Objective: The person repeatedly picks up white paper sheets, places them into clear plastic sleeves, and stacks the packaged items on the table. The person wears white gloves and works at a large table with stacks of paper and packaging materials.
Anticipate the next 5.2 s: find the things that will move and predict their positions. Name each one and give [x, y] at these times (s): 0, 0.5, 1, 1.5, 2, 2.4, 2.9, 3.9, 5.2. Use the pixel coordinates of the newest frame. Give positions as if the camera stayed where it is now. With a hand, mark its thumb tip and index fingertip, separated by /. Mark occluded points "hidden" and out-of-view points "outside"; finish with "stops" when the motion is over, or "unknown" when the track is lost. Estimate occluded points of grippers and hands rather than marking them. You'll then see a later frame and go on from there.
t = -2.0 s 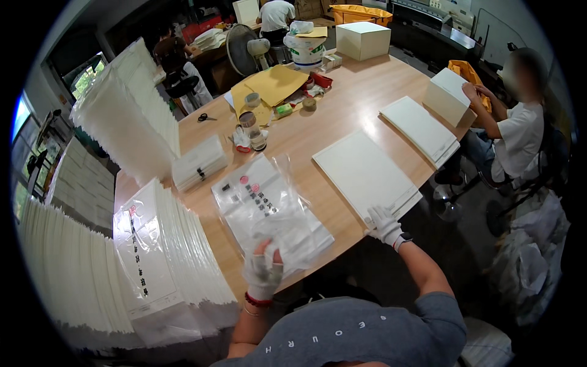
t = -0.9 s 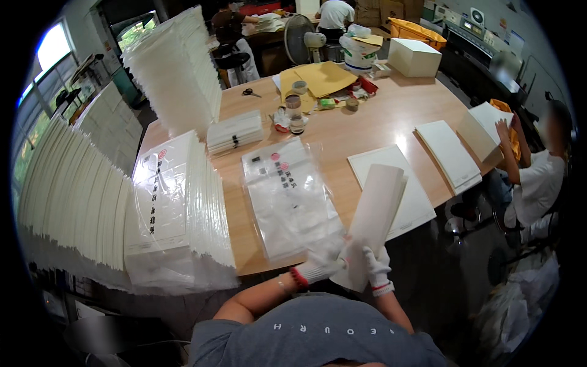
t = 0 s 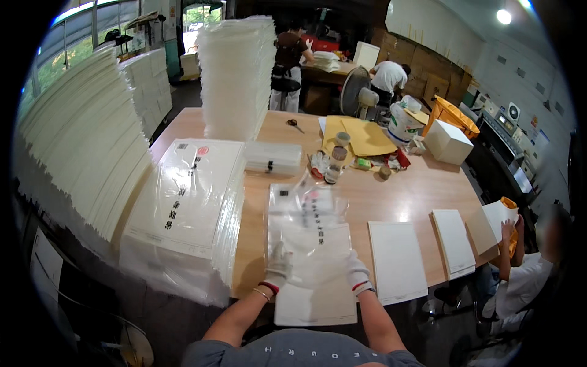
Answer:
white paper sheet: [315, 271] [307, 281] [305, 271] [225, 189] [184, 191] stops
clear printed plastic sleeve: [310, 229] [308, 270] [305, 274] [223, 202] [183, 196] stops
white paper sheet: [398, 261] [398, 261] [398, 261] [398, 261] [398, 261] [398, 261] [398, 261] [398, 261] [353, 285]
clear printed plastic sleeve: [286, 204] [286, 204] [286, 204] [286, 204] [286, 204] [307, 239] [313, 234] [319, 235] [305, 236]
left hand: [291, 261]/[294, 251] [276, 303]/[271, 301] [268, 322]/[268, 323] [155, 279]/[164, 280] [205, 296]/[204, 292] [308, 283]/[308, 280] [306, 276]/[303, 279] [315, 242]/[321, 225] [318, 251]/[318, 242]
right hand: [341, 262]/[351, 251] [339, 316]/[341, 298] [346, 331]/[344, 324] [270, 261]/[262, 260] [276, 303]/[271, 302] [337, 311]/[334, 309] [330, 294]/[326, 294] [358, 296]/[364, 282] [363, 317]/[364, 310]

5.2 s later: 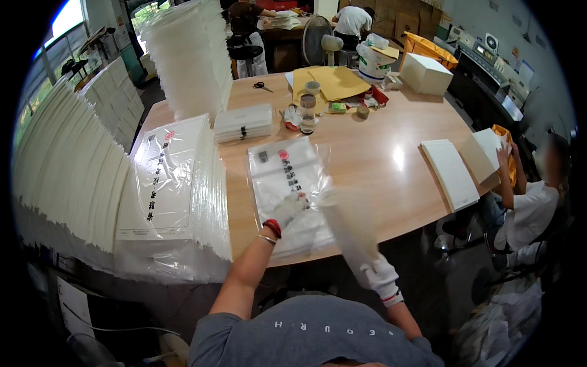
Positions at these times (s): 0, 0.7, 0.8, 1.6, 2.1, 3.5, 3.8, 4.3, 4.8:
white paper sheet: [351, 234] [321, 230] [319, 233] [317, 235] [314, 231] [164, 170] stops
clear printed plastic sleeve: [292, 193] [300, 186] [300, 187] [317, 236] [313, 235] [163, 175] stops
stack of white paper sheets: [450, 173] [450, 173] [450, 173] [450, 173] [450, 173] [450, 173] [449, 173] [440, 182] [401, 197]
left hand: [307, 205]/[307, 196] [287, 213]/[285, 201] [285, 213]/[281, 202] [289, 285]/[288, 281] [283, 279]/[284, 278] [300, 236]/[295, 231] [293, 240]/[284, 235] [290, 245]/[285, 242] [295, 246]/[290, 242]
right hand: [367, 266]/[367, 259] [343, 203]/[349, 192] [344, 205]/[349, 192] [350, 281]/[352, 265] [339, 265]/[333, 263] [431, 213]/[426, 212] [464, 166]/[466, 165] [462, 167]/[463, 175] [428, 182]/[430, 189]

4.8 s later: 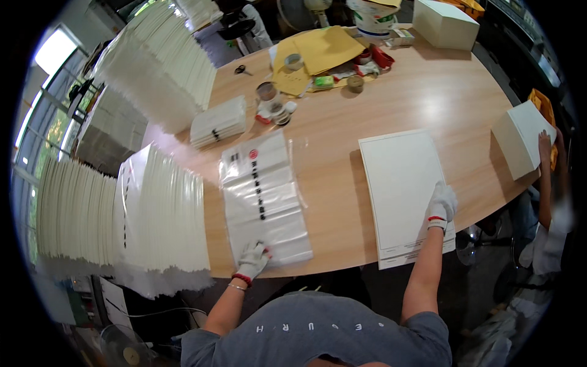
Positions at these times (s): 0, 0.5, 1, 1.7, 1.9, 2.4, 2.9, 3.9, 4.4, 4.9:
stack of white paper sheets: [406, 195] [379, 208] stops
clear printed plastic sleeve: [264, 202] [264, 202] [265, 203] [247, 209] [247, 210] [252, 219] [252, 219] [271, 223] [277, 204] [275, 264]
white paper sheet: hidden hidden hidden hidden hidden [383, 208] [344, 262] [301, 254] [289, 249] [278, 261]
left hand: [270, 256]/[265, 251] [280, 262]/[279, 256] [280, 250]/[282, 250] [253, 212]/[253, 211] [245, 221]/[242, 211] [263, 290]/[262, 287] [301, 295]/[310, 274] [293, 263]/[299, 251] [243, 234]/[240, 230] [242, 301]/[238, 301]
right hand: [440, 182]/[445, 190] [401, 223]/[417, 214] [322, 274]/[326, 267] [251, 235]/[258, 225] [268, 244]/[267, 236] [361, 258]/[365, 249] [367, 293]/[362, 288] [304, 272]/[326, 257] [308, 242]/[315, 231] [303, 319]/[303, 308]

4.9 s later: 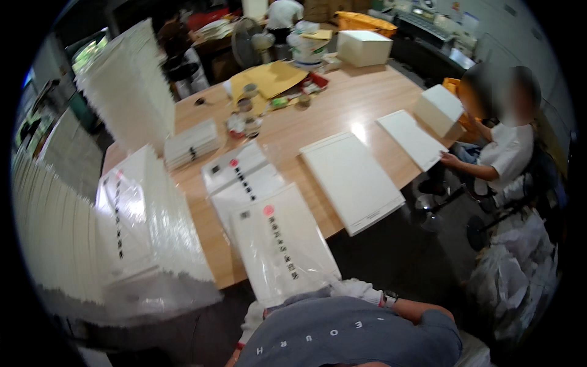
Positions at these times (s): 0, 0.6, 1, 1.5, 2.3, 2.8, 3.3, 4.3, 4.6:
clear printed plastic sleeve: [283, 250] [271, 236] [120, 225] stops
white paper sheet: [283, 248] [270, 232] [119, 216] [124, 219] stops
clear printed plastic sleeve: [242, 182] [242, 182] [242, 182] [242, 182] [252, 202] [250, 194] [255, 203] [255, 203] [263, 202]
white paper sheet: hidden hidden hidden hidden hidden hidden [352, 178] [340, 211] [301, 226]
left hand: [266, 296]/[261, 300] [257, 289]/[256, 292] [94, 290]/[94, 283] [275, 273]/[271, 266] [251, 214]/[252, 217] [258, 195]/[255, 186] [285, 244]/[287, 235] [273, 224]/[256, 203] [296, 225]/[295, 208]
right hand: [332, 288]/[327, 278] [309, 262]/[303, 259] [164, 283]/[165, 288] [296, 279]/[293, 277] [280, 221]/[282, 220] [265, 223]/[262, 217] [357, 228]/[360, 212] [341, 247]/[337, 238] [316, 244]/[313, 233]

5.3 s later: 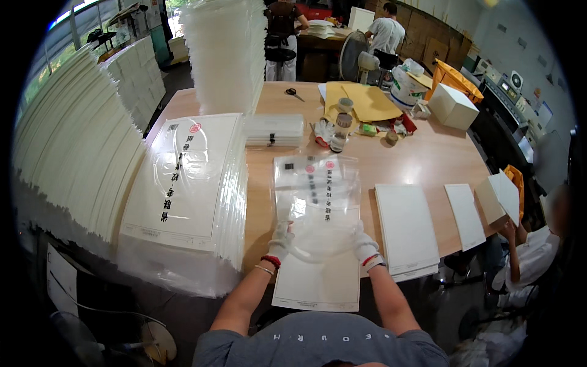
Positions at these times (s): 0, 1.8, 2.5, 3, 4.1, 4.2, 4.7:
clear printed plastic sleeve: [323, 209] [181, 178] stops
white paper sheet: [319, 257] [182, 171] stops
clear printed plastic sleeve: [289, 183] [289, 183] [320, 214] [318, 208] [322, 217] stops
white paper sheet: hidden hidden hidden hidden [409, 234] [388, 257] [389, 256]
left hand: [292, 233]/[289, 221] [216, 285]/[219, 283] [316, 252]/[315, 254] [312, 208]/[311, 209] [366, 281]/[369, 278] [366, 274]/[369, 273] [360, 295]/[369, 275]
right hand: [354, 239]/[361, 224] [279, 292]/[273, 288] [342, 280]/[337, 278] [333, 241]/[339, 233] [397, 268]/[398, 269] [372, 292]/[373, 291] [376, 279]/[374, 273]

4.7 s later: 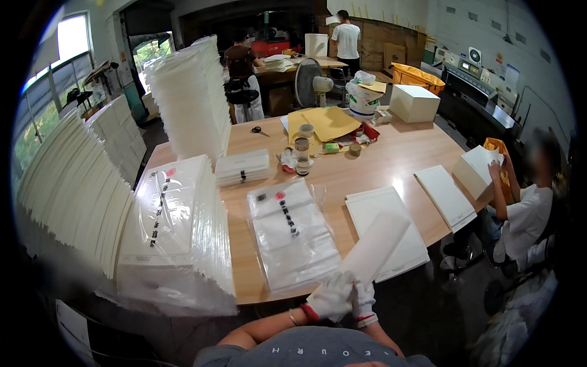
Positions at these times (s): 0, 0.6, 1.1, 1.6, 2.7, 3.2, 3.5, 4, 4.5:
clear printed plastic sleeve: [292, 233] [290, 230] [293, 223] [307, 224] [303, 270] [161, 215] stops
white paper sheet: [370, 257] [338, 280] [343, 266] [317, 266] [303, 267] [163, 206] stops
clear printed plastic sleeve: hidden hidden hidden [263, 211] [263, 211] [263, 211] [263, 211] [289, 230] [289, 229]
left hand: [346, 298]/[350, 277] [306, 215]/[311, 214] [324, 225]/[325, 217] [292, 249]/[291, 239] [288, 313]/[289, 313] [115, 260]/[117, 257] [191, 309]/[192, 305] [305, 276]/[307, 271] [290, 249]/[289, 251]
right hand: [359, 280]/[357, 275] [356, 298]/[361, 293] [342, 278]/[347, 273] [344, 238]/[348, 238] [356, 300]/[351, 299] [203, 282]/[197, 285] [265, 298]/[260, 297] [340, 300]/[336, 298] [309, 258]/[308, 259]

